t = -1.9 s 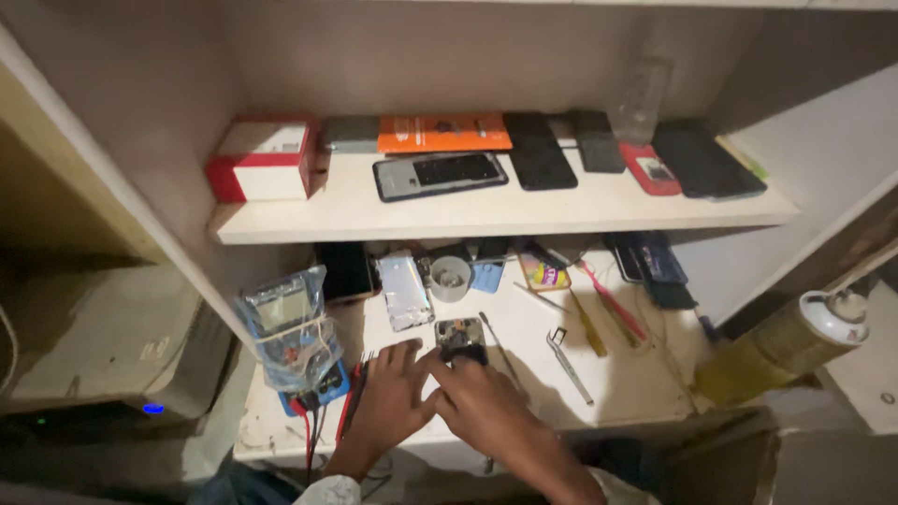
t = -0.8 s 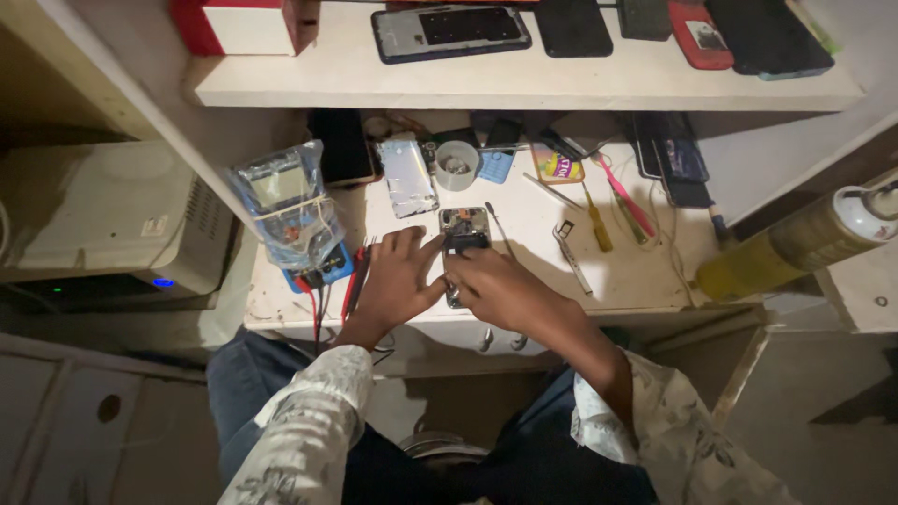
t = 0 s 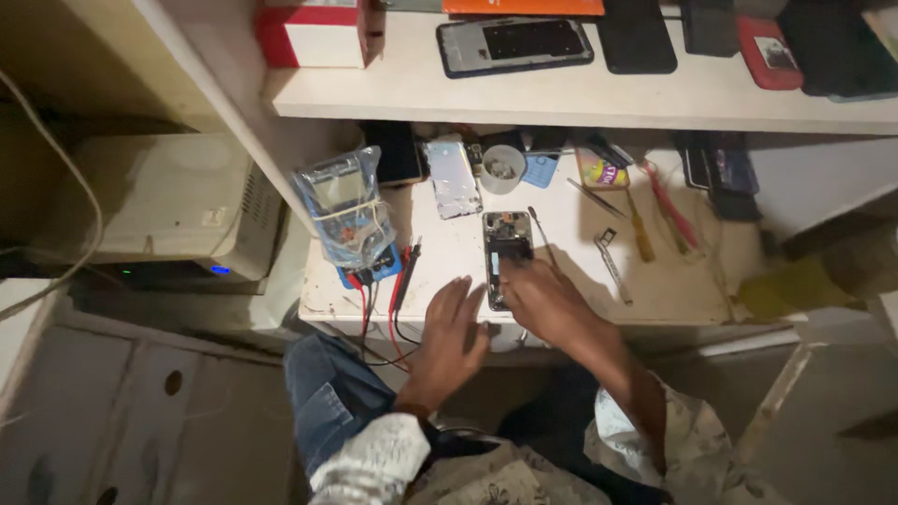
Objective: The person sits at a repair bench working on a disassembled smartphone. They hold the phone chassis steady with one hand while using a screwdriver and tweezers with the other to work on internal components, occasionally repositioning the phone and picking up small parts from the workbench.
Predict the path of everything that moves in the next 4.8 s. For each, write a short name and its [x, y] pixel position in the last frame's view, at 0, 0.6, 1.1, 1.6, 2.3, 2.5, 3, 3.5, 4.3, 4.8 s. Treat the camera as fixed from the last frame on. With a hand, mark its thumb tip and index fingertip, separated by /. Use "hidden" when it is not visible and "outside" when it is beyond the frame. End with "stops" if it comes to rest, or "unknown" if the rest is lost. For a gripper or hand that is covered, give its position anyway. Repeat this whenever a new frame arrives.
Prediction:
metal tweezers: hidden hidden hidden [535, 274] [523, 291] [520, 288] hidden hidden hidden [496, 266]
left hand: [486, 330]/[480, 288] [493, 364]/[494, 310] [496, 355]/[493, 309] [495, 360]/[494, 309] [496, 373]/[492, 311] stops
right hand: [506, 287]/[503, 281] [502, 282]/[506, 278] [503, 277]/[509, 275] [529, 274]/[532, 260] [517, 290]/[522, 275] [514, 291]/[518, 276] [505, 288]/[505, 270] [495, 283]/[492, 278] [493, 275]/[499, 276] [491, 272]/[489, 261]

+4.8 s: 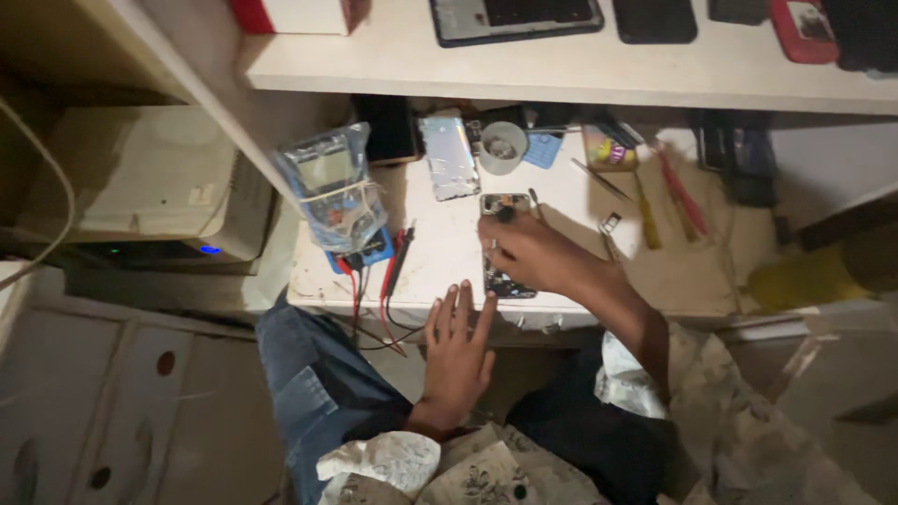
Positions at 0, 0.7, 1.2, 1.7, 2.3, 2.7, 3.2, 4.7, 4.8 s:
metal tweezers: [494, 248] [502, 263] [513, 267] [523, 271] [560, 287] [553, 290] [554, 296] [585, 312] [588, 311]
left hand: [491, 354]/[492, 295] [495, 350]/[491, 293] [493, 351]/[492, 294] [492, 342]/[491, 292] [491, 348]/[502, 296] [491, 349]/[505, 297] [487, 352]/[505, 298] [514, 319]/[518, 292] [507, 317]/[519, 288]
right hand: [489, 255]/[487, 243] [492, 267]/[487, 255] [499, 258]/[499, 254] [529, 261]/[528, 257] [572, 284]/[572, 283] [560, 287]/[562, 281] [553, 299]/[558, 285] [596, 316]/[599, 315] [597, 317]/[599, 316]

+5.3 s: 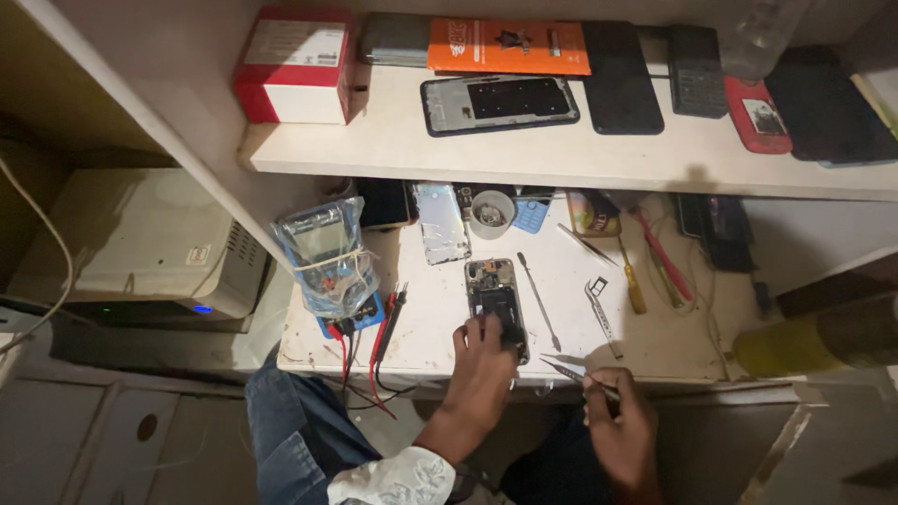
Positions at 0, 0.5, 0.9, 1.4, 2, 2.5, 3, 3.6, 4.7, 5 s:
metal tweezers: [579, 377] [581, 378] [588, 376] [573, 359] [562, 360] [558, 346] [545, 349] [540, 353] [543, 344] [532, 339]
left hand: [500, 382]/[506, 366] [500, 368]/[511, 352] [502, 369]/[509, 351] [452, 310]/[442, 317] [497, 365]/[475, 311] [494, 385]/[499, 342] [495, 411]/[513, 353] [491, 413]/[503, 357] stops
right hand: [589, 382]/[591, 380] [592, 383]/[593, 381] [598, 379]/[600, 376] [585, 363]/[590, 360] [571, 362]/[576, 352] [568, 349]/[566, 338] [550, 354]/[548, 343] [547, 354]/[547, 346] [538, 350]/[538, 342] [528, 344]/[533, 341]

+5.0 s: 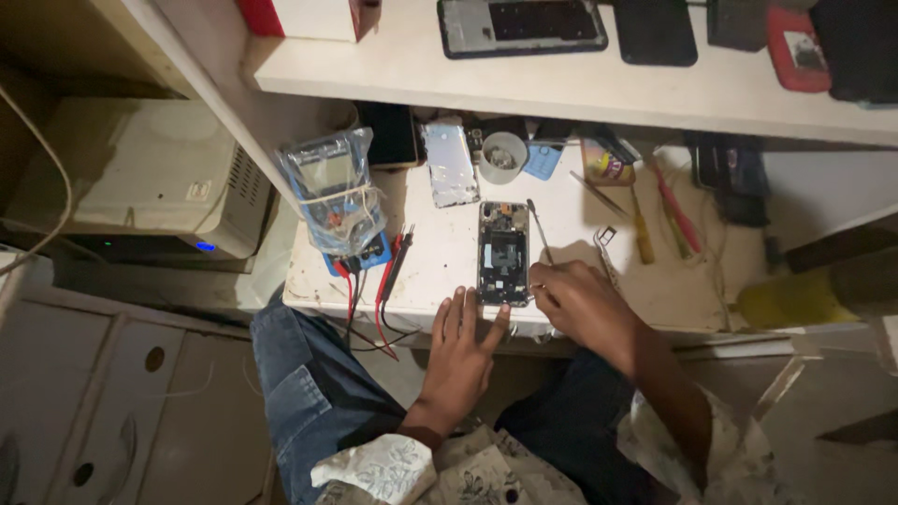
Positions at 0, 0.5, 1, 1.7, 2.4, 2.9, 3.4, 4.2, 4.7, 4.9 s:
metal tweezers: [537, 286] [526, 277] [542, 267] [551, 305] [539, 295] [558, 296] [560, 315] [549, 315] [562, 350] [551, 361]
left hand: [486, 360]/[507, 306] [485, 360]/[506, 306] [477, 357]/[505, 311] [473, 357]/[501, 313] [476, 360]/[503, 310] [494, 361]/[511, 304] [500, 362]/[512, 304] [502, 354]/[514, 304] [499, 325]/[514, 304] [505, 319]/[516, 304]
right hand: [533, 290]/[538, 288] [527, 283]/[520, 272] [547, 254]/[551, 254] [559, 305]/[559, 300] [539, 301]/[530, 294] [567, 289]/[566, 297] [578, 313]/[570, 318] [569, 343]/[553, 327] [574, 381]/[564, 365] [565, 393]/[553, 377]

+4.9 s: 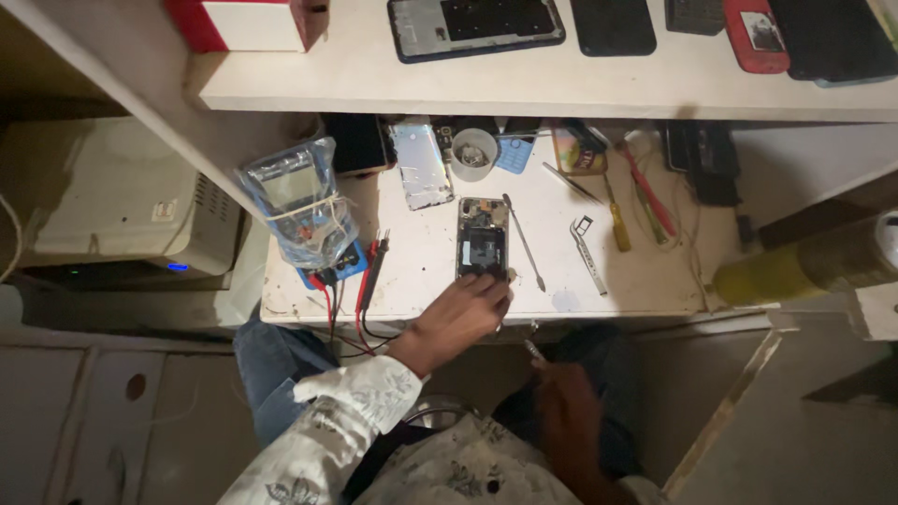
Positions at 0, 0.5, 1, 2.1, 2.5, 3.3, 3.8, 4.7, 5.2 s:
metal tweezers: [536, 352] [527, 360] [527, 361] [525, 362] [523, 361] [523, 361] [525, 362] [520, 366] [518, 364]
left hand: [487, 315]/[498, 298] [507, 303]/[518, 298] [492, 309]/[505, 290] [490, 294]/[504, 289] [510, 302]/[520, 301] [499, 289]/[507, 271] [426, 259]/[434, 269] [484, 304]/[509, 277] [486, 300]/[503, 280]
right hand: [552, 383]/[540, 368] [540, 392]/[529, 374] [539, 390]/[532, 381] stops

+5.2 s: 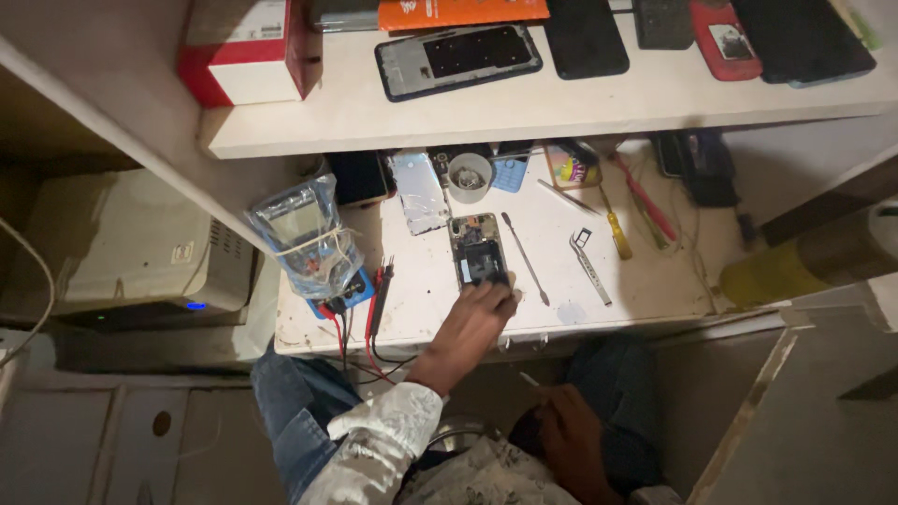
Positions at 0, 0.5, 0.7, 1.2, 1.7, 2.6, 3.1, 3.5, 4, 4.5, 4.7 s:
left hand: [495, 319]/[509, 298] [499, 325]/[518, 298] [501, 328]/[519, 296] [504, 327]/[513, 304] [506, 324]/[515, 292] [507, 328]/[508, 313] [512, 334]/[504, 300] [497, 317]/[499, 300] [461, 301]/[454, 306] [511, 314]/[474, 307] [509, 315]/[474, 302]

